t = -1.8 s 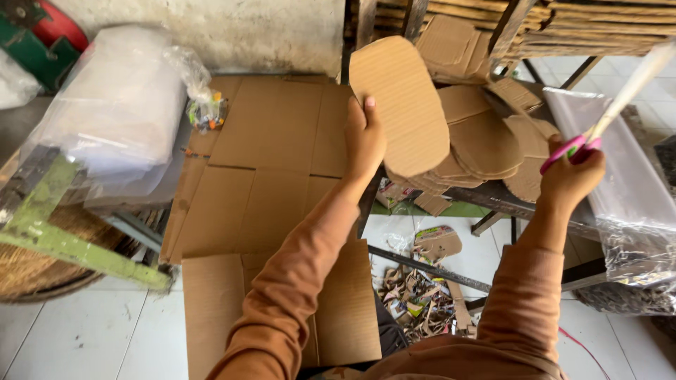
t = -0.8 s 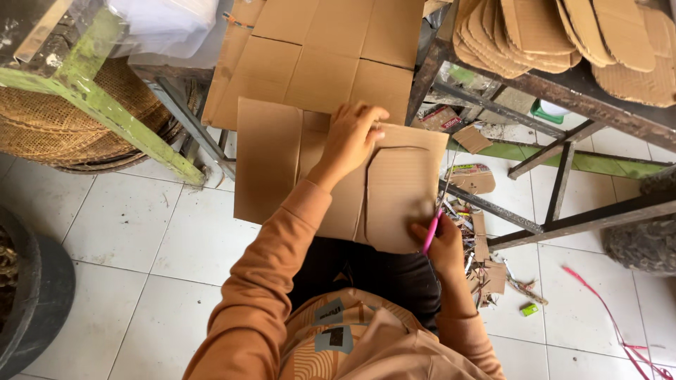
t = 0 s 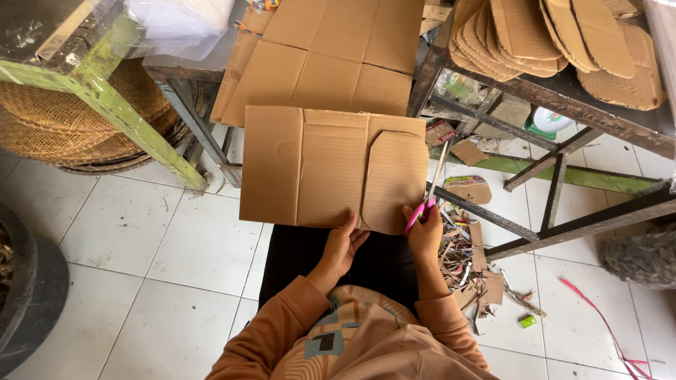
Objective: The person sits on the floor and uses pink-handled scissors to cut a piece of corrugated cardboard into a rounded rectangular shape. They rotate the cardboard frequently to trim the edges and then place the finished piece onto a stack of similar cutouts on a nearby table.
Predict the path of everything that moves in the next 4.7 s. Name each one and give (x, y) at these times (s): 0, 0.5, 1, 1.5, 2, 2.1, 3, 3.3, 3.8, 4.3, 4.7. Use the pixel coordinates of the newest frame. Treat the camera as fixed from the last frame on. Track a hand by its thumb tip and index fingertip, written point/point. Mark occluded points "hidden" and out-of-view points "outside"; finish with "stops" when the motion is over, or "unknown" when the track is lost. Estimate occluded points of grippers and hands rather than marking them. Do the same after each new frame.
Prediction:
pink-handled scissors: (430, 193) (427, 196) (427, 200) (415, 227) (431, 260) (424, 276) (426, 275) (425, 273) (425, 269) (425, 267) (433, 276)
creased rectangular cardboard sheet: (333, 168) (333, 160) (327, 163) (224, 121) (291, 104) (316, 96) (361, 104) (358, 104) (358, 102) (368, 101) (384, 109)
rounded cardboard cutout: (395, 183) (404, 178) (401, 183) (368, 235) (396, 289) stops
left hand: (355, 214)/(358, 221) (362, 210)/(360, 215) (356, 212)/(354, 219) (246, 191)/(222, 182) (242, 167)/(248, 163) (257, 152)/(264, 163) (285, 138)/(289, 150) (282, 138)/(289, 149) (283, 139)/(286, 146) (295, 135)/(295, 148) (310, 140)/(302, 153)
right hand: (406, 207)/(416, 212) (402, 207)/(410, 212) (401, 211)/(410, 212) (400, 241)/(406, 238) (419, 277)/(412, 255) (418, 294)/(407, 273) (421, 302)/(408, 289) (415, 295)/(414, 288) (418, 294)/(409, 291) (416, 291)/(409, 295) (423, 295)/(410, 274)

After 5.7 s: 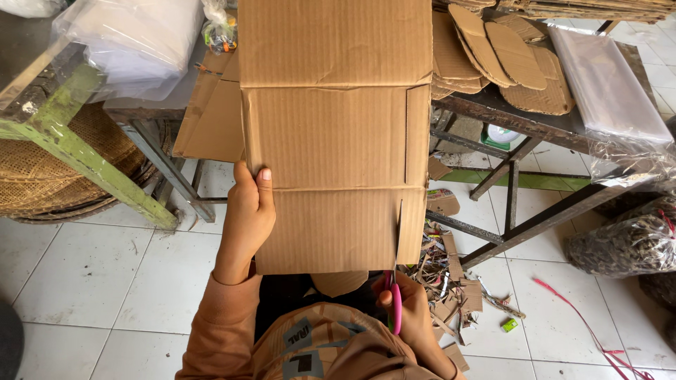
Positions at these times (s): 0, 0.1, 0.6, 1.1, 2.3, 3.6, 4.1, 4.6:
pink-handled scissors: (395, 272) (394, 271) (400, 273) (399, 266) (423, 302) (405, 272) (406, 264) (401, 257)
creased rectangular cardboard sheet: (336, 135) (335, 134) (338, 146) (335, 155) (264, 126) (329, 193) stops
left hand: (266, 171)/(257, 166) (266, 173)/(257, 169) (262, 178)/(257, 185) (265, 192)/(255, 197) (200, 176)/(193, 175) (262, 230)/(256, 234) stops
right hand: (386, 297)/(377, 291) (381, 294)/(379, 295) (390, 297)/(384, 268) (388, 291)/(385, 289) (443, 325)/(403, 328) (403, 298)/(390, 266) (402, 284)/(393, 271) (399, 275)/(393, 282)

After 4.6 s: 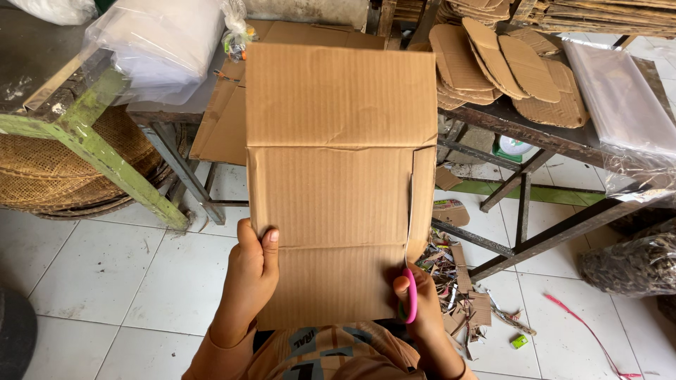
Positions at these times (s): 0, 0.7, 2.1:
pink-handled scissors: (408, 262) (423, 239) (408, 289)
creased rectangular cardboard sheet: (340, 194) (352, 207) (317, 214)
left hand: (276, 233)/(267, 234) (289, 243)/(275, 239) (235, 173)/(242, 187)
right hand: (405, 280)/(399, 287) (420, 256)/(398, 250) (416, 315)/(396, 307)

